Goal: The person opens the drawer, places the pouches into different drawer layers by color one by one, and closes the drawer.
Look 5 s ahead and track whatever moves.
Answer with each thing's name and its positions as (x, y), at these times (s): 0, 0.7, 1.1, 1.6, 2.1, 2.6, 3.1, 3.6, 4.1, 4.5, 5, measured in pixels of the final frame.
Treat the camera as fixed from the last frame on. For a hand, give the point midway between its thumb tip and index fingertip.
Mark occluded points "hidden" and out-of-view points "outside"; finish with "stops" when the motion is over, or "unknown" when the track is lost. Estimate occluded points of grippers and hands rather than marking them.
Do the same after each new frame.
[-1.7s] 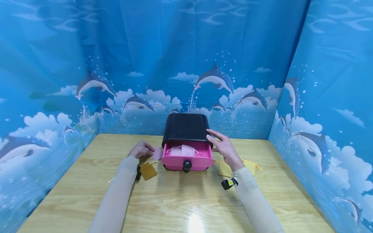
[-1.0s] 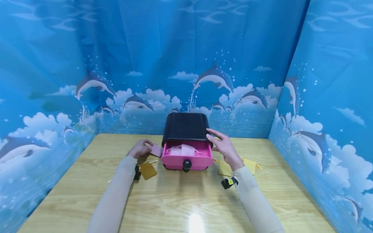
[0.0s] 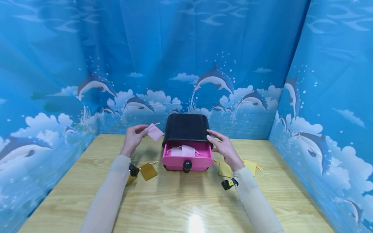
pink drawstring pouch: (154, 133) (156, 129) (158, 128) (164, 126) (174, 130) (179, 134) (185, 138) (192, 146) (196, 149) (195, 153) (195, 154)
left hand: (147, 127) (149, 123) (153, 122) (157, 120) (167, 123) (172, 126) (179, 130) (188, 136) (192, 141) (193, 146) (190, 144)

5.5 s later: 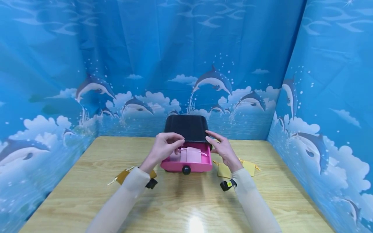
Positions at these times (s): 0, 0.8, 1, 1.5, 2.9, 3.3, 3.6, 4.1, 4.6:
pink drawer with black knob: (186, 162) (186, 162) (186, 162) (186, 162) (187, 153) (187, 150) stops
left hand: (184, 141) (184, 153) (185, 160) (188, 173) (190, 157) (189, 154) (189, 152) stops

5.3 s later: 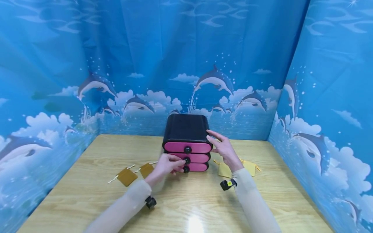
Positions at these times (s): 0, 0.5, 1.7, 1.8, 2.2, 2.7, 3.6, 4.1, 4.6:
pink drawer with black knob: (188, 159) (188, 159) (187, 162) (187, 163) (187, 164) stops
left hand: (184, 162) (186, 160) (187, 169) (188, 170) (188, 174) (187, 179) (187, 181) (180, 173) (161, 156)

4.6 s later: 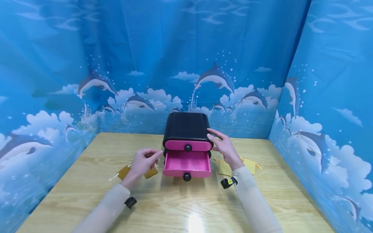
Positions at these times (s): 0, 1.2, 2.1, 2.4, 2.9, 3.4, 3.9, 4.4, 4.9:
mustard brown drawstring pouch: (150, 172) (150, 172) (149, 170) (150, 169) (152, 163) (149, 158) (150, 156) (157, 156) (165, 156)
left hand: (161, 154) (146, 159) (143, 168) (143, 167) (145, 158) (144, 150) (144, 148) (151, 147) (160, 148)

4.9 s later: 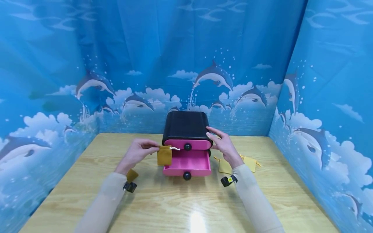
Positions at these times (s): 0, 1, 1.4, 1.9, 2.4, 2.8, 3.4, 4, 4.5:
mustard brown drawstring pouch: (164, 156) (176, 159) (178, 161) stops
left hand: (159, 147) (170, 152) (174, 156) (176, 158) (173, 154) (167, 151) (153, 150) (139, 155) (129, 160)

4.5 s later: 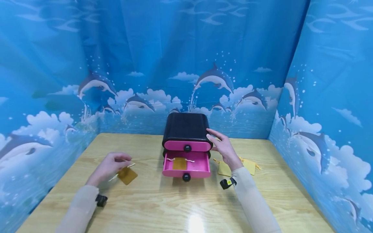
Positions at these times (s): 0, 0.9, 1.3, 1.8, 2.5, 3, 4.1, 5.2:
mustard brown drawstring pouch: (127, 175) (127, 175) (126, 178) (133, 171) (145, 161) (148, 158) (163, 157) (177, 159)
left hand: (130, 161) (120, 172) (120, 173) (126, 167) (139, 154) (143, 150) (155, 151) (172, 151)

